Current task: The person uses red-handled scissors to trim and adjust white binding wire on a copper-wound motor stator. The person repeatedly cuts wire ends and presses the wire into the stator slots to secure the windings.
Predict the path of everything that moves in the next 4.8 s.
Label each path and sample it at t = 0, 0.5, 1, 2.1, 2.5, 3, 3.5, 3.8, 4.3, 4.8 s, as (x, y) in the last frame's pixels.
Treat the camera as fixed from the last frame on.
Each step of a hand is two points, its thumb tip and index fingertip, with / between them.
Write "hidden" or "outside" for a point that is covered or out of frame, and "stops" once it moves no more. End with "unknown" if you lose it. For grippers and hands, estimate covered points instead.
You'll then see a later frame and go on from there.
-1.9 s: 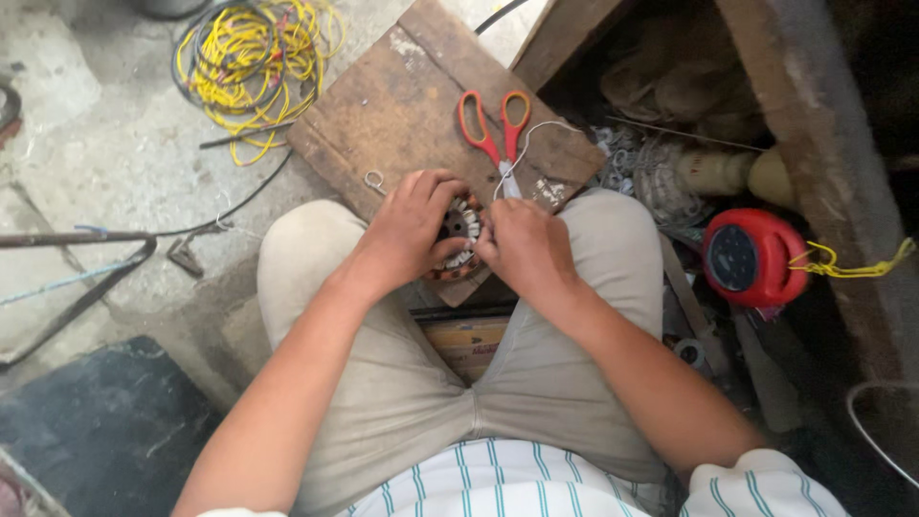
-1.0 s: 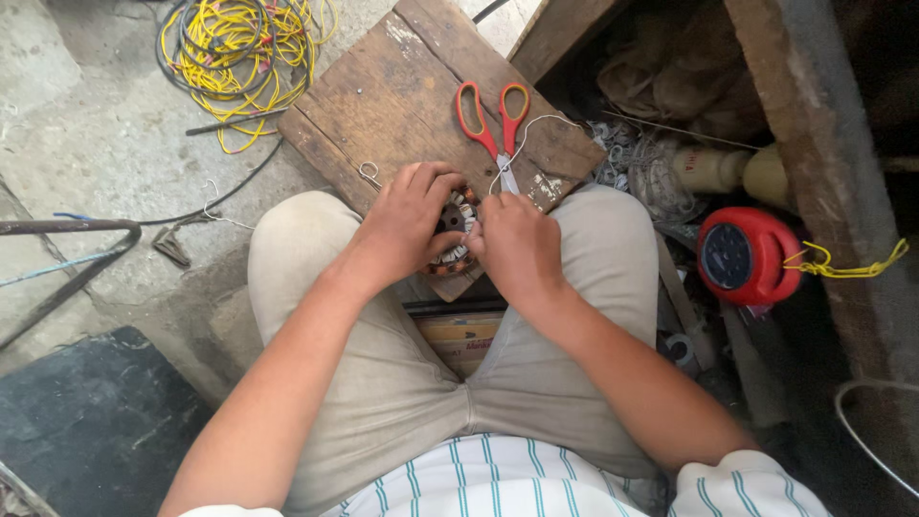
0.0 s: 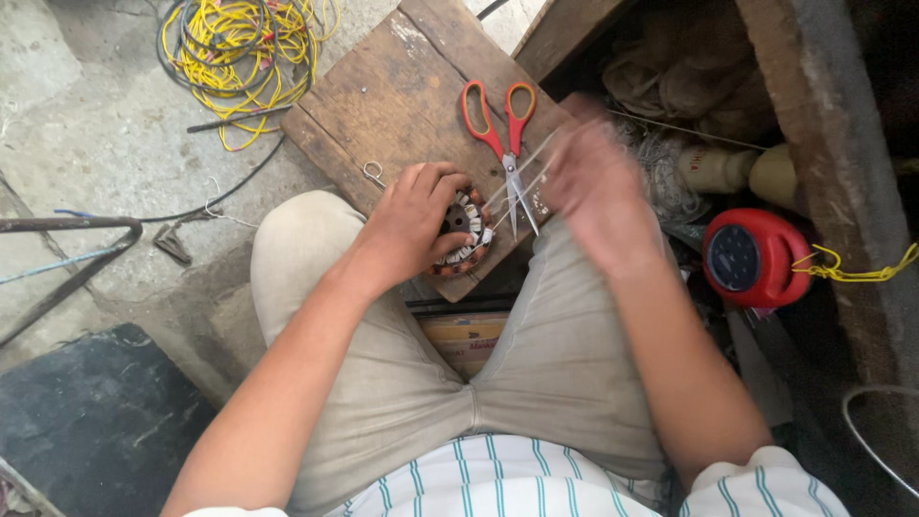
white binding wire: (526, 167) (546, 156) (546, 158) (551, 162) (527, 140) (534, 146) (537, 142) (528, 171) (560, 156) (563, 157)
right hand: (578, 142)/(569, 123) (500, 233)/(509, 225) (514, 221)/(526, 211) (499, 204)/(492, 215) (516, 201)/(514, 191) (490, 230)/(499, 224) (488, 236)/(501, 228) (629, 130)/(584, 153) (503, 228)/(506, 219) (495, 228)/(506, 218)

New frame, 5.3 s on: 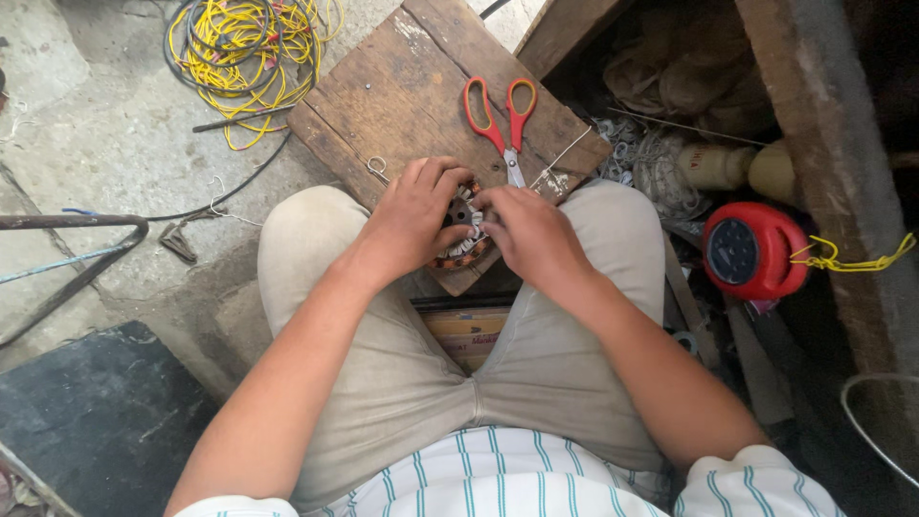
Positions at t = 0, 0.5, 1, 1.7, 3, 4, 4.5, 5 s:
right hand: (480, 226)/(476, 202) (592, 129)/(690, 63) (491, 228)/(498, 221) (479, 228)/(477, 210) (515, 208)/(526, 200) (518, 186)/(526, 225) (489, 229)/(502, 216) (491, 220)/(504, 202)

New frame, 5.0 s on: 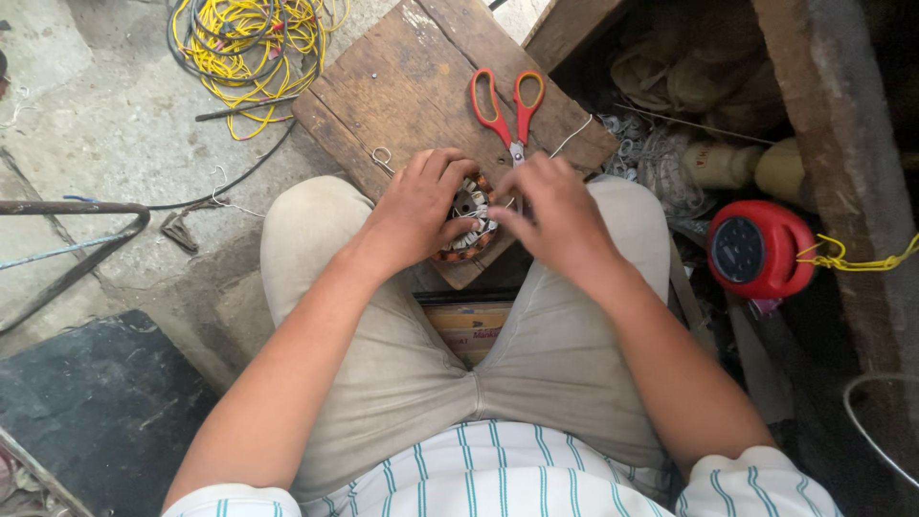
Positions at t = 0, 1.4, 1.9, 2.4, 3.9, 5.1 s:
white binding wire: (564, 142) (556, 144) (554, 142) (555, 141) (507, 178) (497, 206)
left hand: (471, 227)/(473, 165) (468, 200)/(463, 178) (468, 201)/(467, 179) (466, 196)/(467, 181) (470, 203)/(466, 177) (470, 204)/(469, 178)
right hand: (495, 215)/(508, 197) (490, 231)/(505, 221) (480, 225)/(479, 201) (492, 222)/(518, 194) (510, 218)/(511, 204) (488, 218)/(504, 202)

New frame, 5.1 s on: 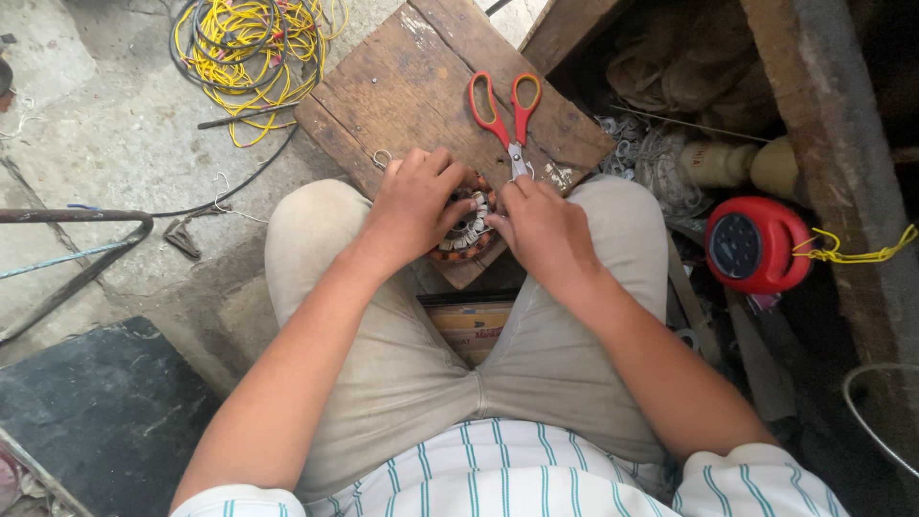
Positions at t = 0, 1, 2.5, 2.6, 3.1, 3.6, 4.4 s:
white binding wire: (497, 210) hidden (517, 232) (515, 229) (517, 231) hidden hidden
copper-wound motor stator: (459, 220) (463, 225) (447, 202) (439, 195) (424, 194) (444, 214) (469, 217)
left hand: (471, 208)/(469, 183) (465, 206)/(469, 181) (455, 299)/(470, 233) (449, 297)/(464, 228) (429, 255)/(448, 234) (462, 318)/(464, 254) (483, 318)/(486, 253)
right hand: (489, 222)/(504, 205) (500, 238)/(503, 223) (528, 249)/(521, 228) (525, 248)/(515, 229) (540, 236)/(523, 225) (743, 159)/(785, 110) (694, 167)/(661, 170)

